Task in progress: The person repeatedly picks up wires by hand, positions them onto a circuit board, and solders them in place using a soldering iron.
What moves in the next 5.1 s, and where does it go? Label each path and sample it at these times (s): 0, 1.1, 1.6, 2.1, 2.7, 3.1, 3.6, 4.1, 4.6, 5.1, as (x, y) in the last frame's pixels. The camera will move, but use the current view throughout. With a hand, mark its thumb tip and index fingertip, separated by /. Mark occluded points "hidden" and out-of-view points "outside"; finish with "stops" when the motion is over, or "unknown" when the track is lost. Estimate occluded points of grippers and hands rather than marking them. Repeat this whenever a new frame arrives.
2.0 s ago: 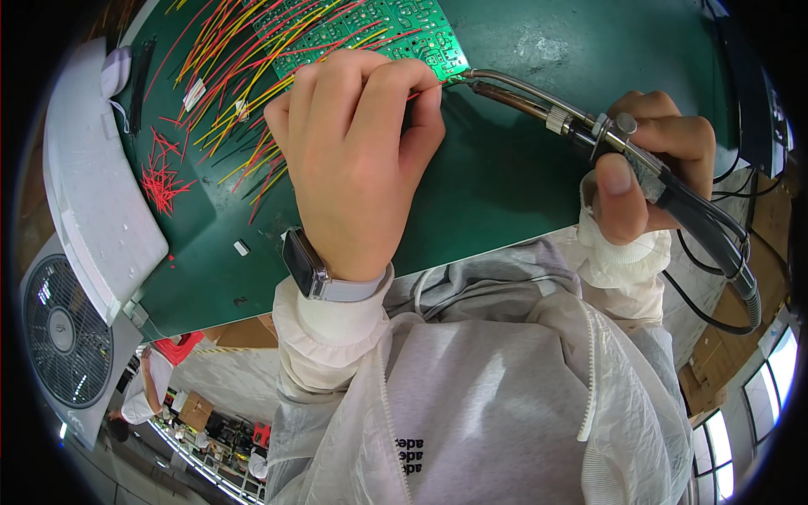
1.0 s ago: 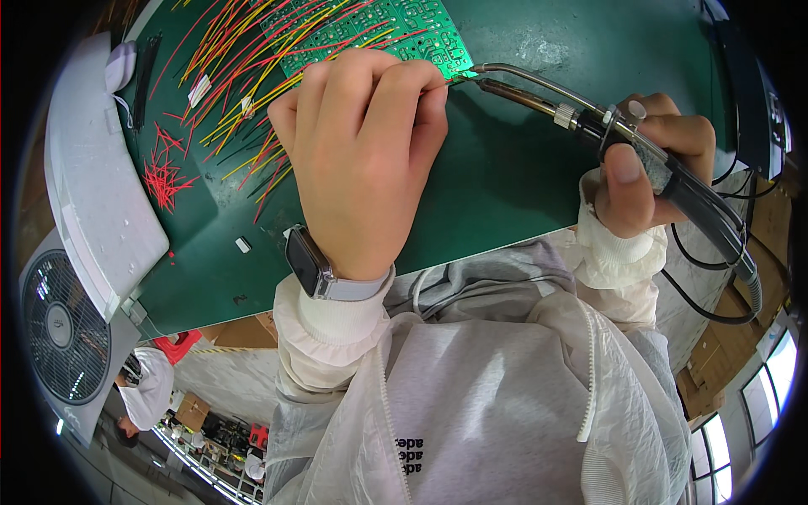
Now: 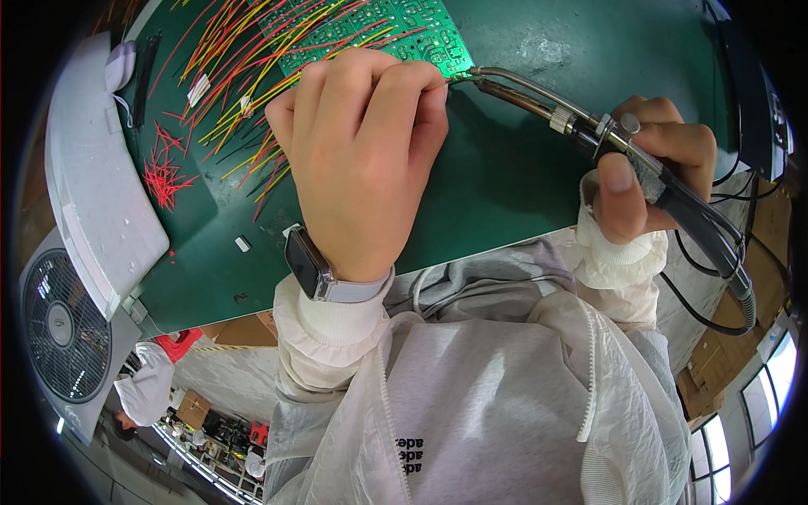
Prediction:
soldering iron: (625, 149) (647, 58) (652, 60) (643, 50) (640, 51) (637, 49) (649, 54) (678, 22) hidden outside
green circuit board with wires: (362, 23) (362, 23) (362, 23) (362, 23) (342, 27) (352, 29) (352, 29) (371, 45) (367, 95) (359, 94)
right hand: (591, 163)/(639, 127) (637, 59)/(667, 65) (609, 41)/(653, 40) (603, 30)/(644, 28) (596, 28)/(641, 26) (593, 30)/(637, 24) (609, 31)/(650, 33) outside unknown

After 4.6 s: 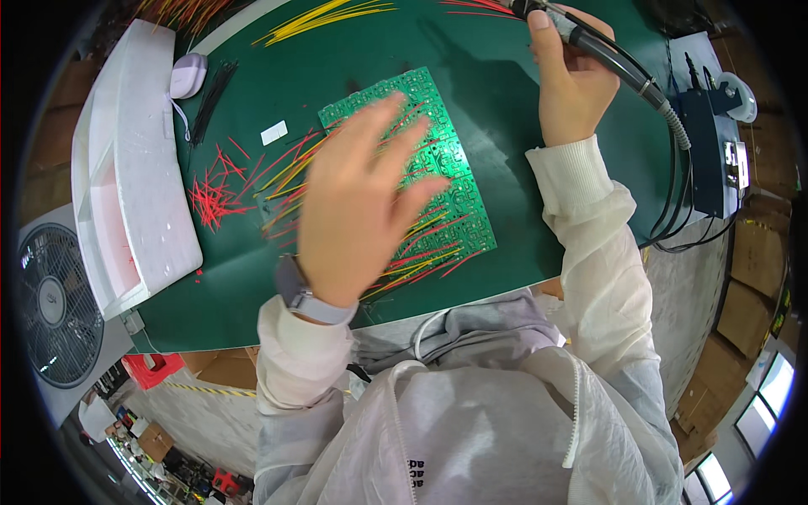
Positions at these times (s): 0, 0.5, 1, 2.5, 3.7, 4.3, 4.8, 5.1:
soldering iron: (574, 32) (559, 37) (561, 38) (559, 108) (557, 116) (570, 114) (588, 99) (581, 93)
green circuit board with wires: (417, 174) (401, 158) stops
black wire: hidden hidden (219, 82) (422, 91) (424, 93) (394, 92) (370, 92) (356, 92)
left hand: (411, 164)/(399, 121) (217, 86)/(213, 86) (206, 90)/(202, 86) (402, 101)/(400, 96) (411, 102)/(411, 97) (410, 102)/(409, 98) (409, 89)/(407, 77) (209, 80)/(202, 70)
right hand: (536, 16)/(555, 14) (528, 30)/(549, 22) (528, 31)/(548, 21) (536, 103)/(553, 94) (529, 109)/(551, 93) (546, 112)/(565, 93) (567, 90)/(584, 79) (558, 88)/(578, 78)

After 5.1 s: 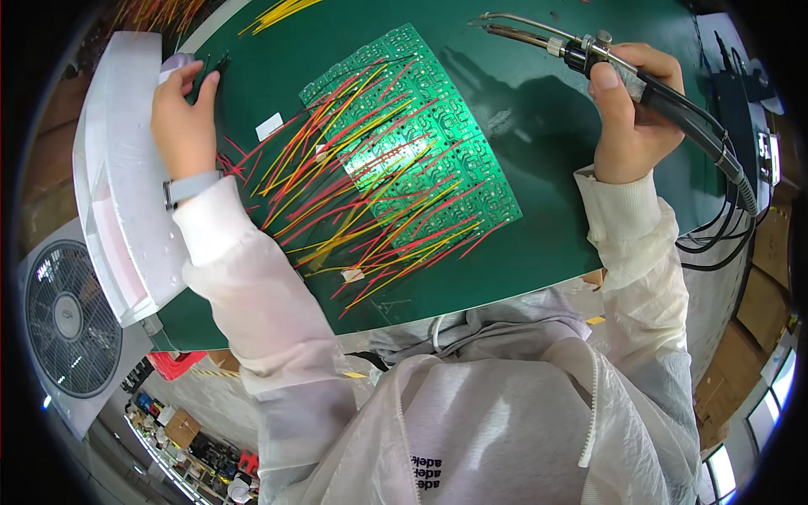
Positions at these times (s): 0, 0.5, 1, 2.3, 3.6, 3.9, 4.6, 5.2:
soldering iron: (621, 73) (624, 75) (628, 82) (621, 118) (606, 123) (598, 131) (620, 135) (624, 112)
black wire: hidden (213, 77) hidden (449, 91) (446, 93) (447, 93) (448, 93) (369, 106)
left hand: (207, 70)/(198, 62) (206, 80)/(202, 78) (344, 152)/(335, 152) (432, 97)/(431, 87) (430, 100)/(429, 91) (430, 99)/(430, 87) (424, 100)/(430, 93) (195, 118)/(186, 109)
right hand: (596, 66)/(618, 56) (600, 66)/(619, 57) (604, 72)/(625, 61) (599, 116)/(617, 94) (576, 124)/(603, 94) (566, 137)/(598, 100) (591, 140)/(623, 108) (607, 110)/(631, 88)

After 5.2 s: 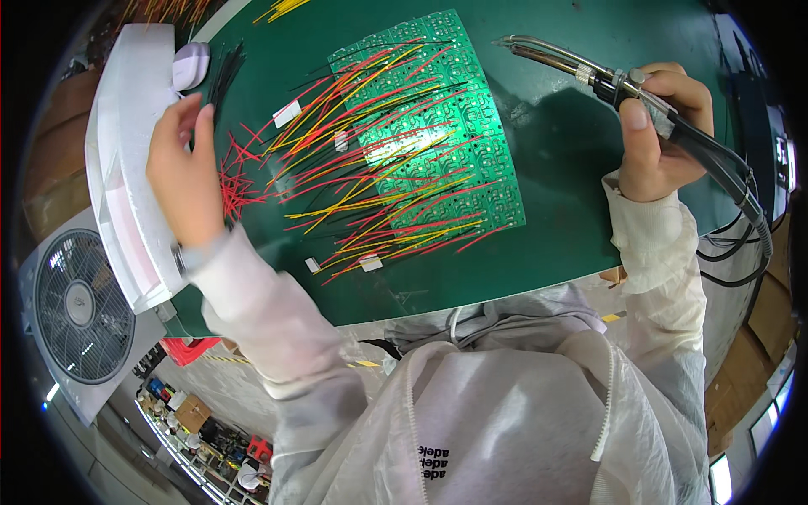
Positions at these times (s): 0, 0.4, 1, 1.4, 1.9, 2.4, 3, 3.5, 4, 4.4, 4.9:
soldering iron: (644, 104) (642, 101) (653, 118) (653, 158) (640, 160) (633, 161) (630, 169) (629, 172) (623, 180) (632, 181) (654, 157)
black wire: hidden hidden (237, 85) (475, 127) (478, 122) (480, 122) (482, 122) (481, 122) (483, 122) (483, 121) (444, 125)
left hand: (208, 107)/(198, 98) (234, 58)/(228, 56) (236, 81)/(239, 75) (456, 126)/(459, 119) (456, 129)/(459, 120) (454, 130)/(460, 122) (459, 124)/(463, 122) (449, 126)/(461, 127) (451, 132)/(461, 129) (450, 138)/(460, 128) (454, 130)/(452, 125)
right hand: (626, 101)/(651, 79) (620, 92)/(642, 74) (632, 110)/(654, 94) (639, 158)/(652, 129) (621, 163)/(638, 131) (608, 164)/(632, 130) (598, 178)/(629, 140) (600, 177)/(630, 142) (591, 188)/(629, 149) (597, 185)/(634, 152) (637, 159)/(662, 134)

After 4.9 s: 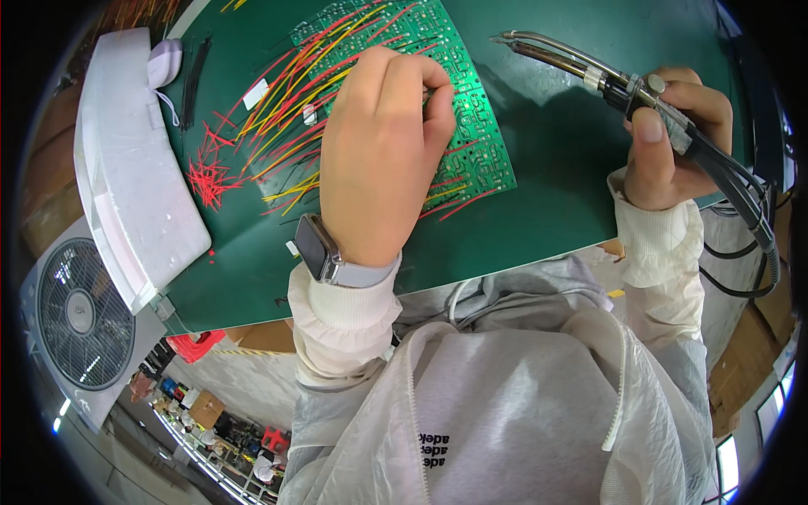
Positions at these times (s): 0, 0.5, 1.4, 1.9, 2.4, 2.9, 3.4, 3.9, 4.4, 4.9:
soldering iron: (659, 114) (661, 111) (672, 133) (655, 166) (649, 170) (644, 168) (640, 179) (636, 188) (637, 193) (676, 168)
black wire: (418, 89) (374, 100) (374, 100) hidden hidden hidden hidden hidden hidden hidden
black wire: hidden (202, 54) (469, 128) (478, 132) (478, 137) stops
left hand: (432, 96)/(427, 90) (199, 56)/(195, 51) (445, 143)/(451, 127) (449, 149)/(454, 137) (445, 156)/(449, 138) unknown
right hand: (640, 115)/(666, 88) (626, 105)/(660, 84) (648, 132)/(670, 104) (629, 182)/(653, 138) (621, 184)/(648, 144) (618, 188)/(644, 146) (612, 195)/(638, 152) (612, 195)/(642, 155) (609, 203)/(641, 162) (662, 184)/(680, 142)

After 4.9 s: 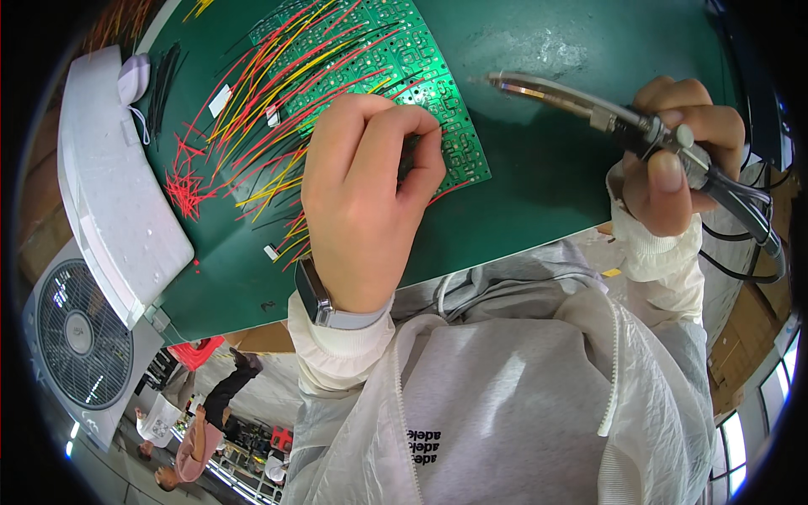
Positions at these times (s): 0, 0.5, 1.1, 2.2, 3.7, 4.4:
soldering iron: (667, 143) (661, 115) (661, 100) (630, 121) (621, 122) hidden
green circuit board with wires: (370, 83) (352, 57) (340, 41) stops
black wire: (444, 126) (392, 109) (322, 93) hidden hidden hidden
black wire: hidden hidden (178, 55) (423, 84) (428, 83) hidden
left hand: (413, 141)/(418, 127) (389, 82)/(378, 70) (178, 62)/(175, 61) (404, 97)/(398, 84) (405, 94)/(402, 85) (407, 108)/(395, 96)
right hand: (652, 161)/(670, 114) (640, 129)/(670, 89) (626, 101)/(657, 73) (598, 137)/(630, 93) (592, 138)/(626, 92) unknown

